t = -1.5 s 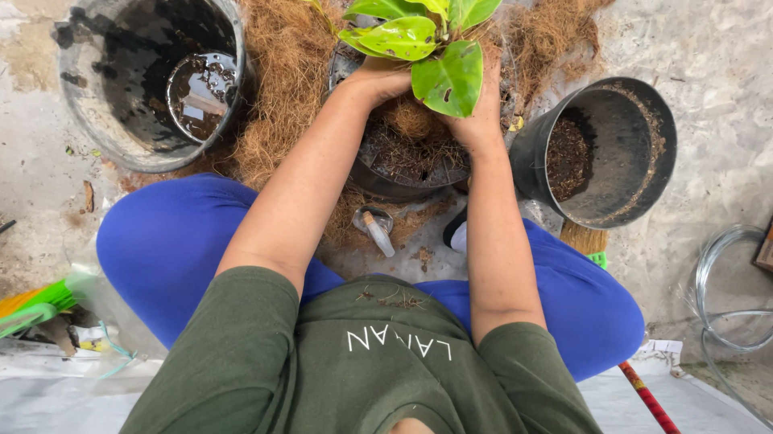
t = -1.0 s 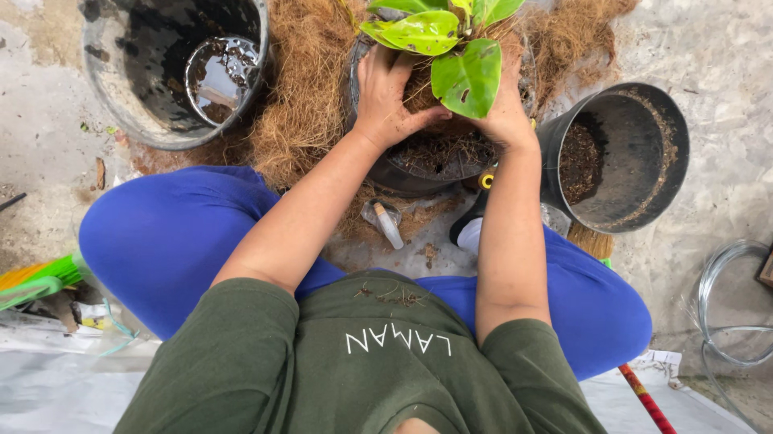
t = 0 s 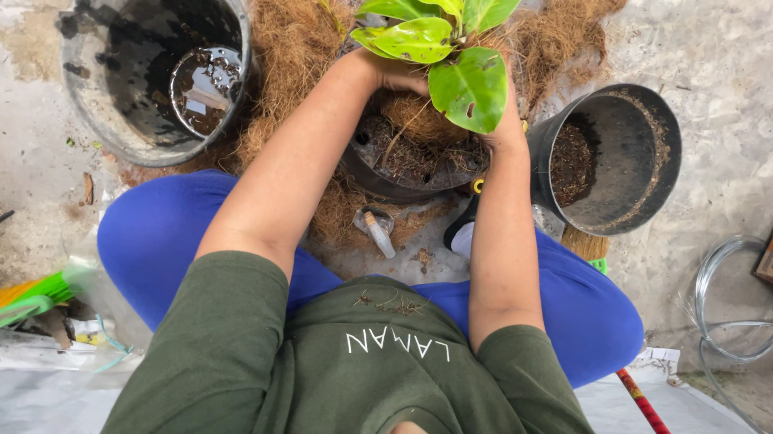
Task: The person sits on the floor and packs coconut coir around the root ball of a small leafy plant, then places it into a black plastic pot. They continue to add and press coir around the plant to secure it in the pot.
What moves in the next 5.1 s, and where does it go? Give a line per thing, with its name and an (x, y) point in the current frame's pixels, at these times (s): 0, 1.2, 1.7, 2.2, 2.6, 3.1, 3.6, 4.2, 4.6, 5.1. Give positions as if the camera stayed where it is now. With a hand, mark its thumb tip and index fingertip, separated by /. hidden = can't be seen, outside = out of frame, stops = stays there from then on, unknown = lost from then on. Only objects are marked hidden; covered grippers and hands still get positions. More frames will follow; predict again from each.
leafy plant with coir-wrapped root ball: (432, 78) (428, 85) (436, 79) (438, 67) (433, 60) (427, 52) (390, 49) (348, 69) (347, 80) (347, 76)
left hand: (452, 103)/(474, 57) (461, 61)/(466, 46) (469, 52)/(471, 23) (487, 36)/outside (472, 34)/outside (430, 19)/(436, 8) (379, 13)/(401, 12) (352, 55)/(356, 12) (353, 65)/(358, 22) (348, 57)/(352, 20)
right hand: (460, 92)/(472, 60) (470, 75)/(471, 68) (501, 86)/(500, 66) (437, 96)/(490, 28) (433, 69)/(469, 16) (564, 60)/(561, 62) (507, 85)/(511, 95) (529, 91)/(534, 97) (539, 90)/(547, 65) (468, 135)/(461, 91)

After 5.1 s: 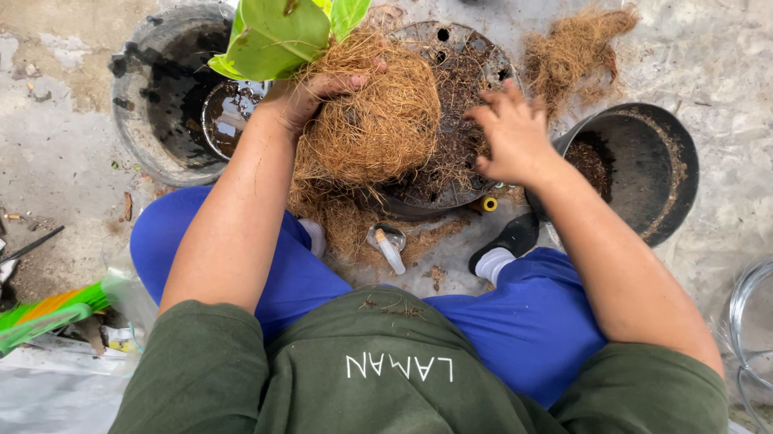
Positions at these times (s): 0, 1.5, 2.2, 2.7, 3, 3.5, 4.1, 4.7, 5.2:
leafy plant with coir-wrapped root ball: (360, 102) (404, 106) (412, 119) (425, 113) (429, 115) (423, 94) (426, 58) (420, 99) (433, 106)
left hand: (360, 85)/(364, 52) (407, 96)/(425, 77) (411, 128)/(418, 101) (448, 93)/(439, 70) (455, 114)/(455, 88) (441, 69)/(426, 47) (398, 21)/(397, 3) (415, 74)/(443, 52) (443, 101)/(440, 67)
right hand: (479, 154)/(471, 113) (449, 124)/(428, 120) (480, 106)/(489, 116) (457, 101)/(452, 87) (463, 108)/(452, 94) (435, 148)/(435, 163) (424, 192)/(427, 211) (495, 96)/(487, 96) (490, 81)/(486, 90)

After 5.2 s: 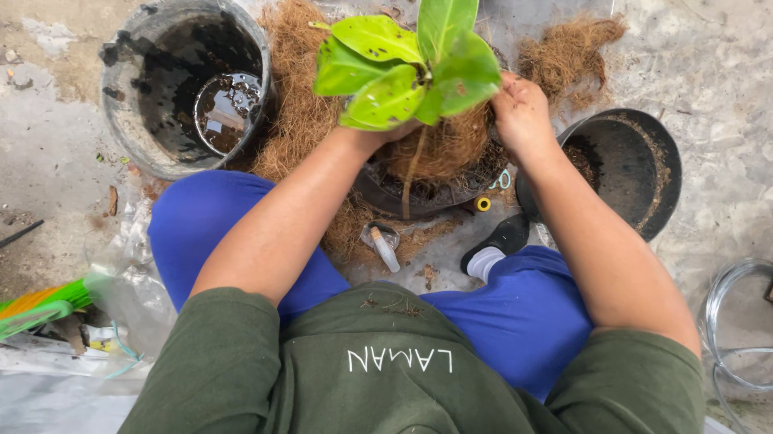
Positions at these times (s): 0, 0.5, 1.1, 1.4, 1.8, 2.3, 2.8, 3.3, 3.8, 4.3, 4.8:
leafy plant with coir-wrapped root ball: (429, 106) (434, 122) (439, 107) (436, 86) (435, 100) (432, 111) (440, 114) (432, 103) (416, 72) (420, 103) (435, 104)
left hand: (438, 102)/(436, 68) (434, 92)/(430, 57) (452, 87)/(444, 55) (456, 55)/(449, 37) (431, 61)/(445, 48) (434, 114)/(428, 80) (433, 89)/(442, 61) (435, 78)/(427, 42) (417, 32)/(416, 24) (421, 95)/(420, 65) (435, 71)/(427, 51)
right hand: (485, 83)/(481, 93) (474, 59)/(461, 62) (463, 116)/(462, 135) (431, 173)/(433, 190) (470, 134)/(469, 123) (486, 94)/(477, 106) (475, 41)/(461, 36) (458, 108)/(457, 126) (430, 166)/(427, 174) (492, 97)/(493, 107) (482, 53)/(464, 51)

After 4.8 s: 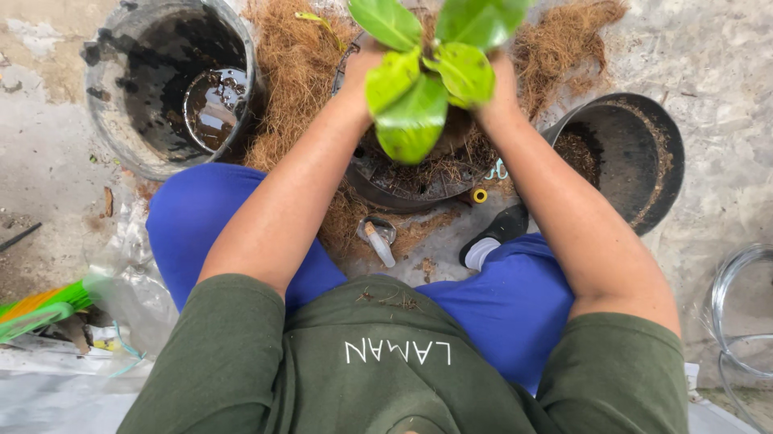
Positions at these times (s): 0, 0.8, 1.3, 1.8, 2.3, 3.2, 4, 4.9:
leafy plant with coir-wrapped root ball: (429, 94) (425, 75) (412, 57) (413, 84) (426, 89) (442, 83) (430, 91) (451, 105)
left hand: (428, 60)/(419, 39) (419, 49)/(418, 44) (397, 1)/outside (414, 52)/(419, 25) (433, 69)/(433, 57) (439, 45)/(429, 48) (425, 48)/(431, 46) (443, 102)/(440, 44)
right hand: (475, 39)/(458, 38) (447, 93)/(436, 92) (432, 134)/(433, 147) (456, 92)/(451, 83) (472, 45)/(454, 53) (444, 126)/(448, 145) (444, 125)/(440, 109) (476, 52)/(466, 64)

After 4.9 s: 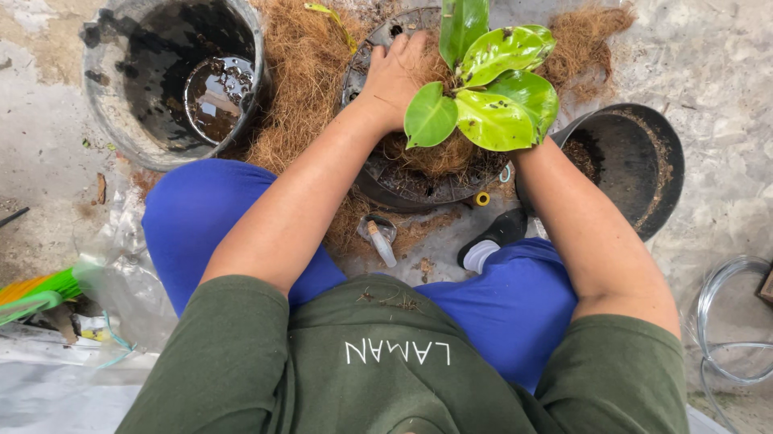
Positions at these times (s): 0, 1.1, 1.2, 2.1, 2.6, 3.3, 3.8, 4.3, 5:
leafy plant with coir-wrapped root ball: (457, 106) (440, 89) (442, 95) (448, 86) (447, 89) (447, 72) (470, 87) (465, 98) (457, 75)
left hand: (449, 102)/(449, 44) (426, 36)/(447, 33) (432, 49)/(450, 50) (442, 79)/(429, 44) (456, 81)/(450, 24) (427, 127)/(394, 22) (430, 122)/(437, 32) (432, 77)/(432, 54) (402, 37)/(423, 42)
right hand: (486, 54)/(475, 65) (450, 148)/(444, 140) (467, 133)/(457, 123) (498, 90)/(491, 74) (438, 163)/(455, 86) (446, 139)/(447, 115) (547, 80)/(522, 54) (521, 96)/(480, 76) (554, 54)/(534, 31)

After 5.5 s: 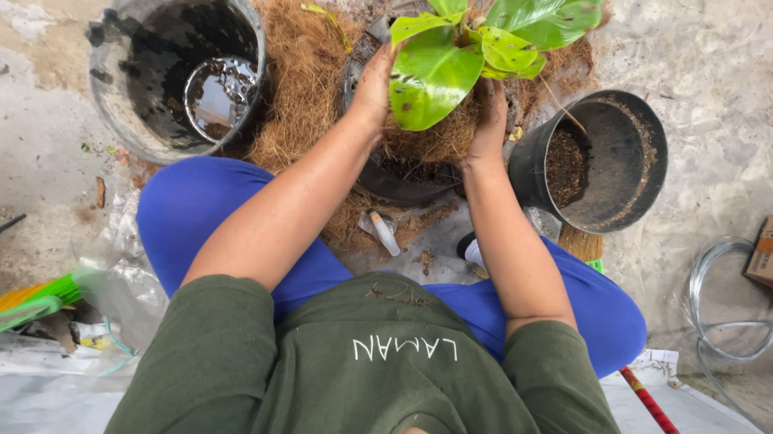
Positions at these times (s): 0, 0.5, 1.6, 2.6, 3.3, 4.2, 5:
leafy plant with coir-wrapped root ball: (441, 90) (434, 70) (450, 64) (451, 53) (436, 83) (446, 60) (433, 77)
left hand: (392, 33)/(414, 37) (383, 31)/(402, 34) outside/(436, 10) (425, 33)/outside (400, 60)/(398, 48) (386, 36)/(403, 16) (365, 33)/(415, 30)
right hand: (490, 78)/(482, 55) (509, 54)/(488, 40) (501, 94)/(470, 56) (503, 60)/(511, 21) (502, 74)/(484, 51) (504, 62)/(507, 47) (494, 71)/(481, 44)

